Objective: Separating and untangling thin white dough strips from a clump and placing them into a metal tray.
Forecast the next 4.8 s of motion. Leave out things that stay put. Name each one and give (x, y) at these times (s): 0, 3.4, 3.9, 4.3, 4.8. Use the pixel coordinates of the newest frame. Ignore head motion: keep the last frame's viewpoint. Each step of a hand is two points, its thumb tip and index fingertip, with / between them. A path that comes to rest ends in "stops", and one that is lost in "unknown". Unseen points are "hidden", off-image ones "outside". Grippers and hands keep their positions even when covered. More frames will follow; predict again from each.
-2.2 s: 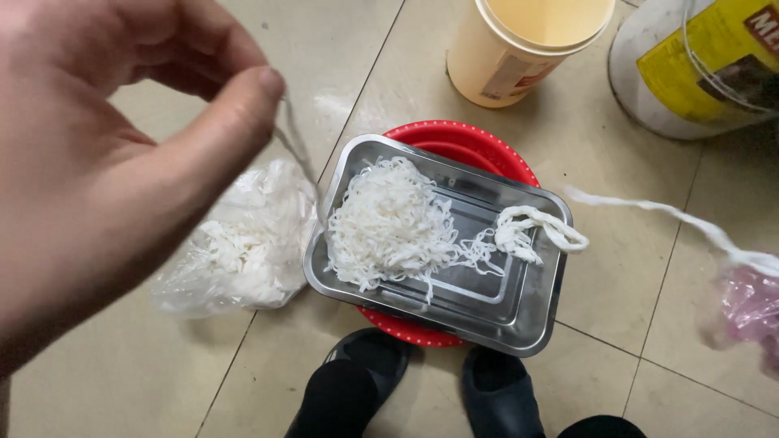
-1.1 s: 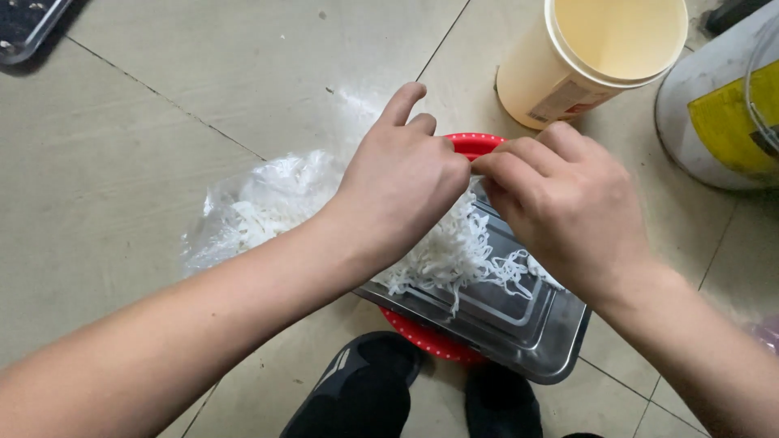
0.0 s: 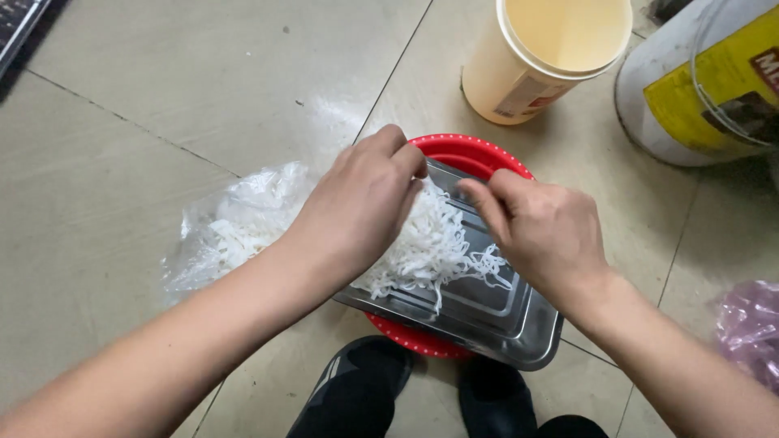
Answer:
clump of thick white dough strips: (526, 250) (526, 250) (526, 250) (526, 250) (544, 259)

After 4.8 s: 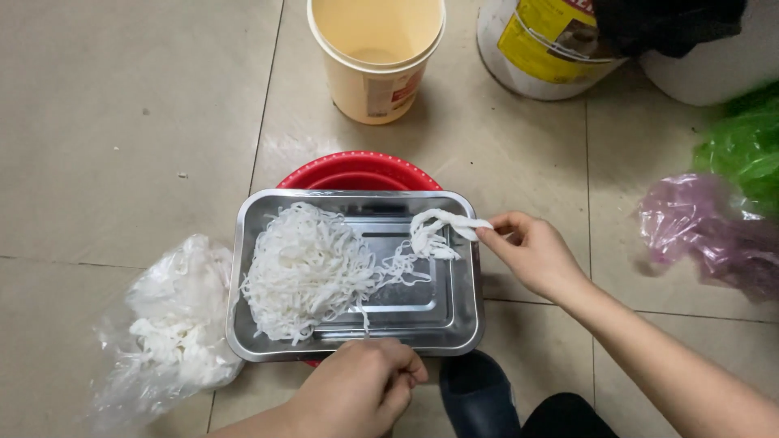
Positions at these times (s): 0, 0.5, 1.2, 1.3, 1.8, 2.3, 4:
clump of thick white dough strips: (441, 231) (460, 249) (438, 305) (436, 304) (443, 311) (438, 305) (487, 279)
left hand: (399, 385)/(414, 384) (407, 345)/(426, 333) (431, 332)/(436, 338) (430, 332)/(436, 338) (433, 340)/(435, 342) (387, 325)/(391, 329) (21, 342)/(43, 326)
right hand: (485, 231)/(482, 232) (486, 256)/(472, 247) (465, 340)/(447, 292) (463, 337)/(445, 292) (466, 335)/(446, 291) (476, 312)/(461, 288) (512, 310)/(499, 296)

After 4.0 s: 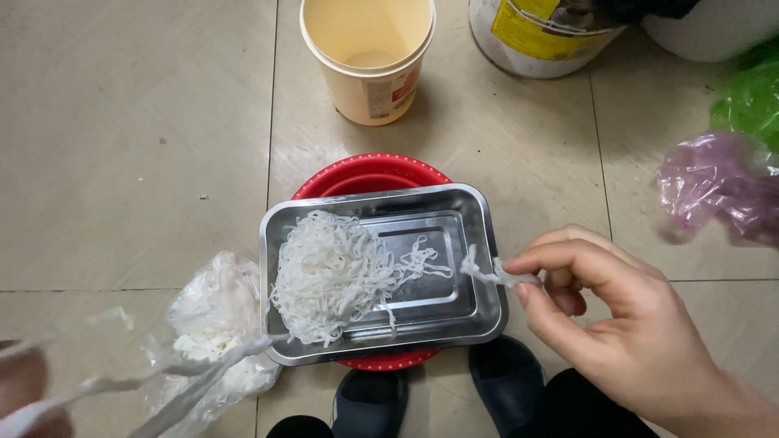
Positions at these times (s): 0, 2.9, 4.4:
clump of thick white dough strips: (489, 273) (441, 248) (441, 248)
thin white dough strip: hidden (156, 294) (311, 281)
left hand: outside/(13, 351) outside/(26, 268) (321, 327)/(296, 269)
right hand: (525, 298)/(510, 282) (423, 320)/(432, 304) (351, 319)/(346, 304)

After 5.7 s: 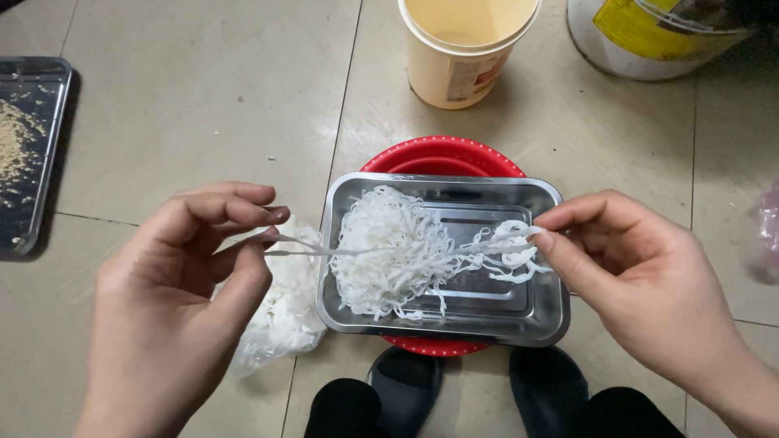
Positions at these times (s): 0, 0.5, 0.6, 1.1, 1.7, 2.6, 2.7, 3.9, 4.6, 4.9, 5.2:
thin white dough strip: (402, 248) (424, 252) (465, 242) (457, 249) (446, 255) (429, 253) (425, 262) (419, 286) (411, 273) (386, 259) (390, 267)
left hand: (257, 269)/(261, 229) (327, 283)/(359, 250) (340, 282)/(375, 258) (381, 271)/(408, 248) (432, 286)/(444, 254) (408, 305)/(426, 302) (401, 300)/(424, 295) (408, 321)/(413, 296) (332, 253)/(343, 252) (257, 220)/(266, 217) (273, 234)/(285, 220)
right hand: (547, 250)/(538, 236) (502, 257)/(493, 237) (494, 253)/(485, 233) (487, 251)/(461, 238) (483, 243)/(451, 233) (467, 227)/(443, 209) (463, 232)/(438, 212) (431, 304)/(424, 308) (496, 303)/(492, 305) (516, 316)/(519, 318) (514, 312)/(521, 306)

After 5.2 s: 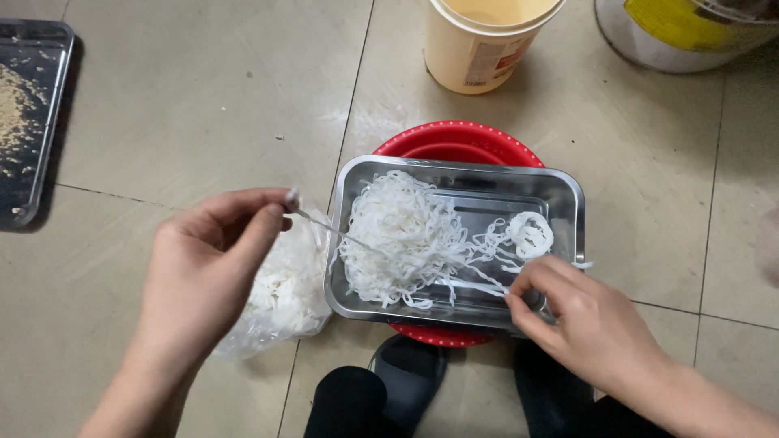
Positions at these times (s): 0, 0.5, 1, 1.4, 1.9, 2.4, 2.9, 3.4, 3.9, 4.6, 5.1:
clump of thick white dough strips: (528, 236) (528, 236) (528, 236) (528, 236) (528, 236) (528, 236) (528, 236) (528, 236) (528, 236) (532, 236) (582, 227)
thin white dough strip: (396, 257) (401, 230) hidden hidden hidden hidden hidden hidden hidden hidden hidden
left hand: (278, 219)/(290, 205) (337, 243)/(347, 224) (357, 254)/(340, 253) (334, 274)/(362, 253) (349, 258)/(355, 241) (321, 296)/(322, 261) (339, 312)/(342, 266) (378, 333)/(381, 283) (386, 339)/(367, 300) (449, 347)/(457, 296) (488, 340)/(504, 309)
right hand: (517, 306)/(524, 299) (435, 211)/(414, 197) (442, 201)/(453, 194) (452, 224)/(473, 223) (457, 296)/(457, 281) (439, 336)/(420, 309) (431, 346)/(413, 291) (410, 391)/(403, 323) (475, 358)/(463, 338) (540, 212)/(544, 201) (642, 216)/(638, 209)

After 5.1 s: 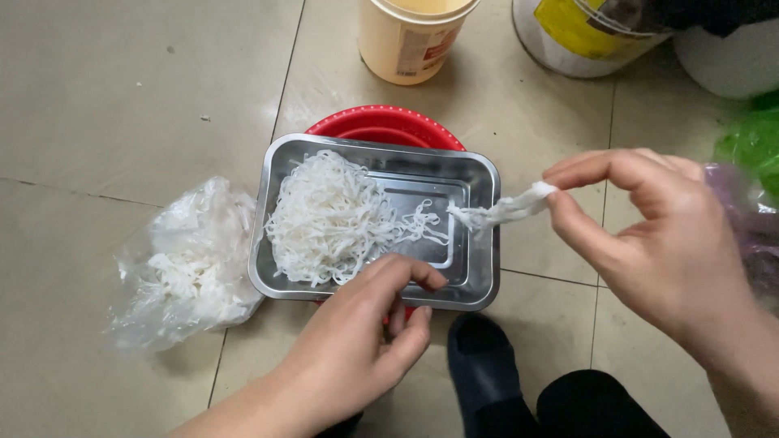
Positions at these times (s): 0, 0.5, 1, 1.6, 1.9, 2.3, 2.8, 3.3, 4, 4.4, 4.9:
clump of thick white dough strips: (505, 208) (495, 233) (465, 259) (451, 255) stops
thin white dough strip: hidden hidden hidden hidden (329, 193) (219, 186) (372, 246) (396, 258) (398, 249) (353, 205) (304, 188)
left hand: (420, 320)/(436, 290) (472, 270)/(487, 248) (459, 279)/(471, 271) (403, 259)/(420, 266) (248, 197)/(294, 196) (143, 194)/(200, 176) (356, 278)/(374, 266) (386, 288)/(398, 264) (358, 272)/(371, 267) (162, 214)/(200, 198) outside/(59, 174)
right hand: (561, 205)/(558, 198) (533, 240)/(533, 220) (496, 286)/(489, 212) (499, 267)/(494, 246) (494, 272)/(492, 262) (484, 274)/(486, 265) (442, 288)/(427, 272) (416, 288)/(410, 279) (453, 255)/(449, 253) (529, 219)/(521, 220) (553, 202)/(543, 206)

